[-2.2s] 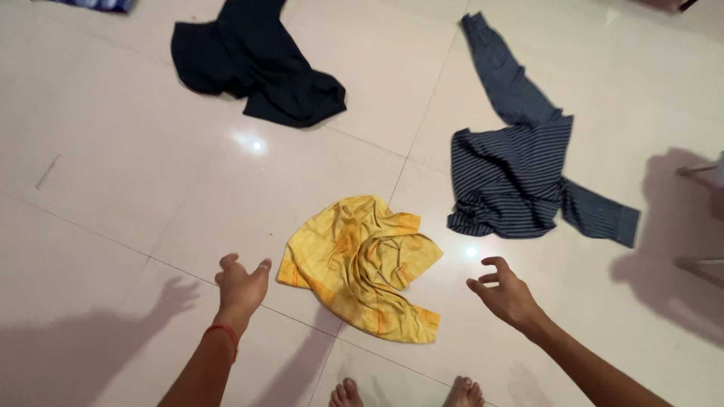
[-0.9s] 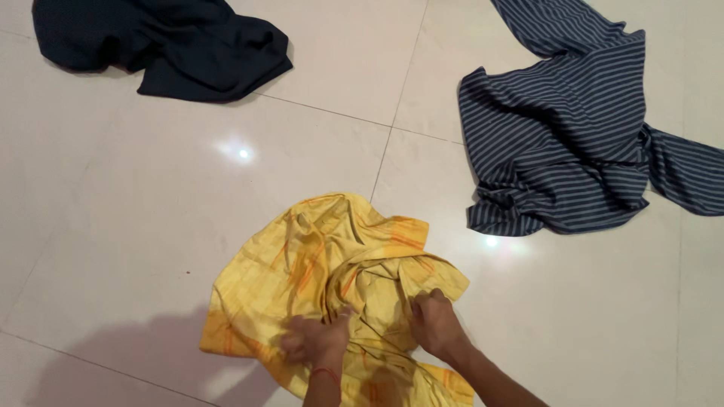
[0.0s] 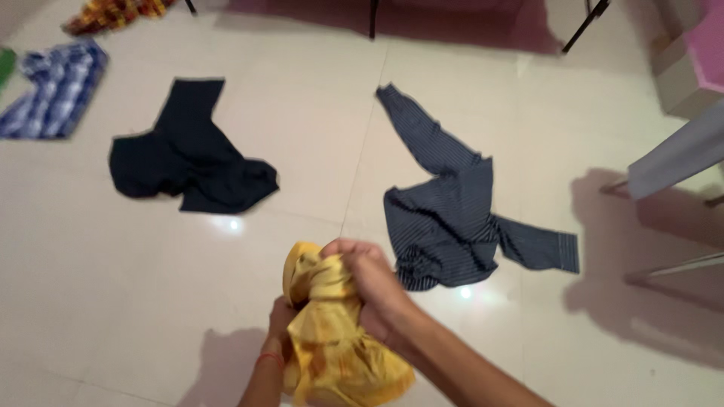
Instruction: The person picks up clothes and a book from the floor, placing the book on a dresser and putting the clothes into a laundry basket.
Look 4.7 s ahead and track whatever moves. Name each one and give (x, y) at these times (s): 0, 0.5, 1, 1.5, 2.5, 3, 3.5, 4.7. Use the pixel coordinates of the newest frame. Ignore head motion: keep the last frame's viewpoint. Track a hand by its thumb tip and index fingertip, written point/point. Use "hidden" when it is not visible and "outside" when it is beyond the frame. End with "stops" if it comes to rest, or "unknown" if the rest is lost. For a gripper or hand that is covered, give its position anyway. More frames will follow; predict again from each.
yellow shirt: (337, 333) (384, 176) hidden hidden hidden outside stops
left hand: (314, 302)/(309, 298) (303, 106)/(295, 110) unknown
right hand: (335, 269)/(318, 263) (577, 132)/(522, 98) unknown

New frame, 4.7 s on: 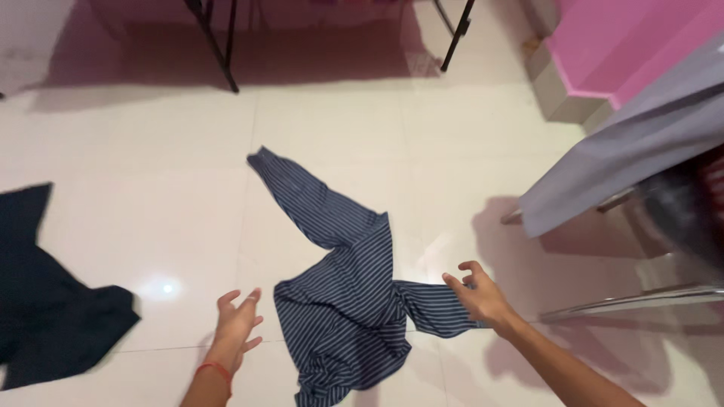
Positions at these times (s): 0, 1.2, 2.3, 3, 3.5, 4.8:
dark striped shirt: (343, 311) (373, 300) hidden hidden outside hidden
left hand: (258, 294)/(237, 294) (343, 276)/(336, 271) unknown
right hand: (445, 275)/(461, 267) (392, 278)/(403, 303) unknown

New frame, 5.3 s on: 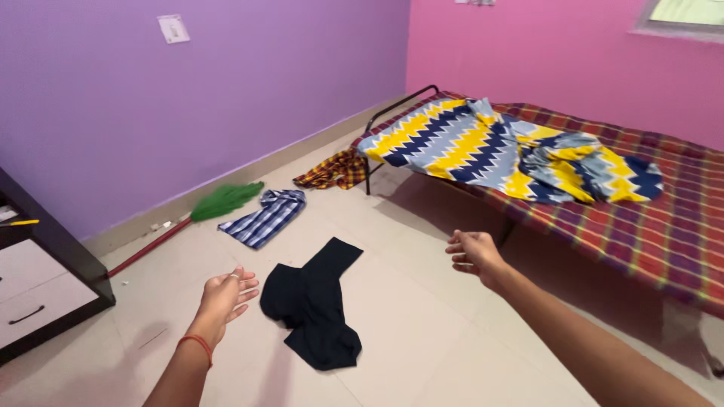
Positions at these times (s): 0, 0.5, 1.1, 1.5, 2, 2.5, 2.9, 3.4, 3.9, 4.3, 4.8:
black trousers: (315, 303) (315, 303) (315, 303) (315, 303) (315, 303) (315, 303) (315, 303) (318, 302) (323, 302) (310, 275) (306, 262)
left hand: (237, 273)/(251, 279) (217, 228)/(228, 235) (182, 206)/(193, 214) (211, 211)/(219, 217) (234, 214)/(240, 223) (263, 254)/(264, 263) (274, 284)/(272, 291) (284, 293)/(273, 294) (291, 267)/(293, 270) (297, 250)/(304, 234) (297, 216)/(285, 206)
right hand: (457, 232)/(450, 245) (398, 198)/(393, 210) (354, 194)/(350, 204) (360, 194)/(361, 203) (375, 215)/(379, 221) (345, 255)/(348, 264) (354, 290)/(362, 293) (342, 309)/(359, 293) (334, 279)/(336, 281) (319, 242)/(319, 239) (310, 239)/(319, 228)

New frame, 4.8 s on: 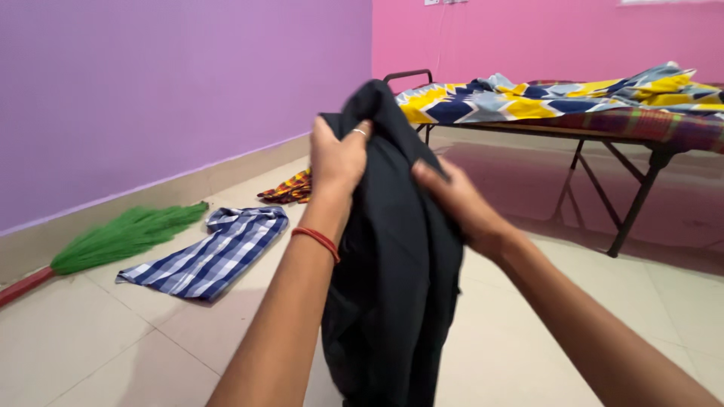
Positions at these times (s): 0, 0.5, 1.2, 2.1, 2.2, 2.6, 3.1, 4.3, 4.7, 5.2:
black trousers: (390, 249) (351, 260) (415, 290) (366, 262) (364, 260) (392, 263) (406, 162) outside outside hidden
left hand: (368, 119)/(326, 111) (310, 150)/(263, 174) (424, 258)/(396, 219) (321, 196)/(322, 204) (321, 195)/(318, 197) (350, 195)/(355, 204) (346, 94)/(345, 106) outside outside outside
right hand: (424, 161)/(416, 155) (379, 281)/(376, 269) (436, 180)/(427, 169) (387, 233)/(410, 211) (367, 248)/(394, 206) (399, 214)/(400, 228) (414, 82)/(411, 105) outside outside unknown

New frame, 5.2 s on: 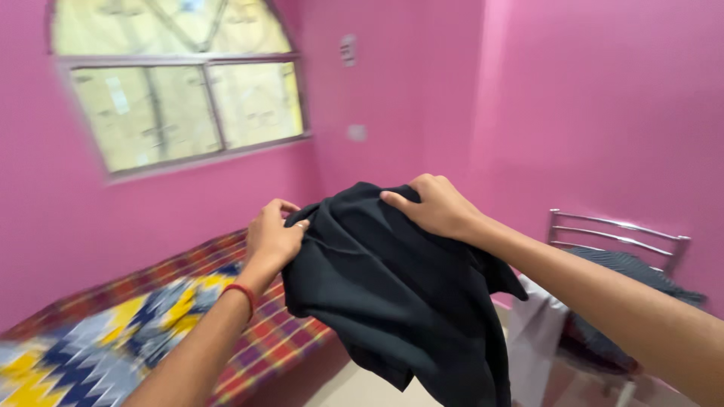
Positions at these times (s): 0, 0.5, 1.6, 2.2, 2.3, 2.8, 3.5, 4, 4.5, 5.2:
black trousers: (396, 283) (538, 191) (608, 208) (601, 242) (598, 244) (598, 257) (592, 270) (580, 264) (580, 264) hidden
left hand: (306, 220)/(293, 210) (464, 153)/(454, 145) (563, 189)/(559, 181) (563, 270)/(559, 250) (565, 273)/(556, 251) (573, 286)/(567, 275) (568, 306)/(553, 293) (518, 286)/(511, 293) (392, 327)/(397, 346) unknown
right hand: (382, 193)/(399, 195) (542, 131)/(574, 137) (627, 202)/(639, 204) (631, 265)/(632, 243) (617, 274)/(614, 252) (598, 310)/(593, 281) (583, 325)/(579, 298) (580, 313)/(559, 296) (439, 265)/(448, 271) outside

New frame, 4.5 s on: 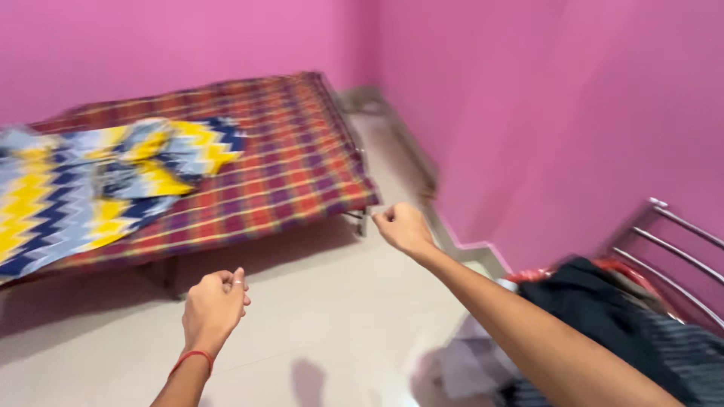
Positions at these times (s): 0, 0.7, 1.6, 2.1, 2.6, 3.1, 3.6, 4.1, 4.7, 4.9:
left hand: (241, 270)/(245, 290) outside unknown
right hand: (374, 215)/(387, 227) outside outside outside outside outside outside outside outside outside

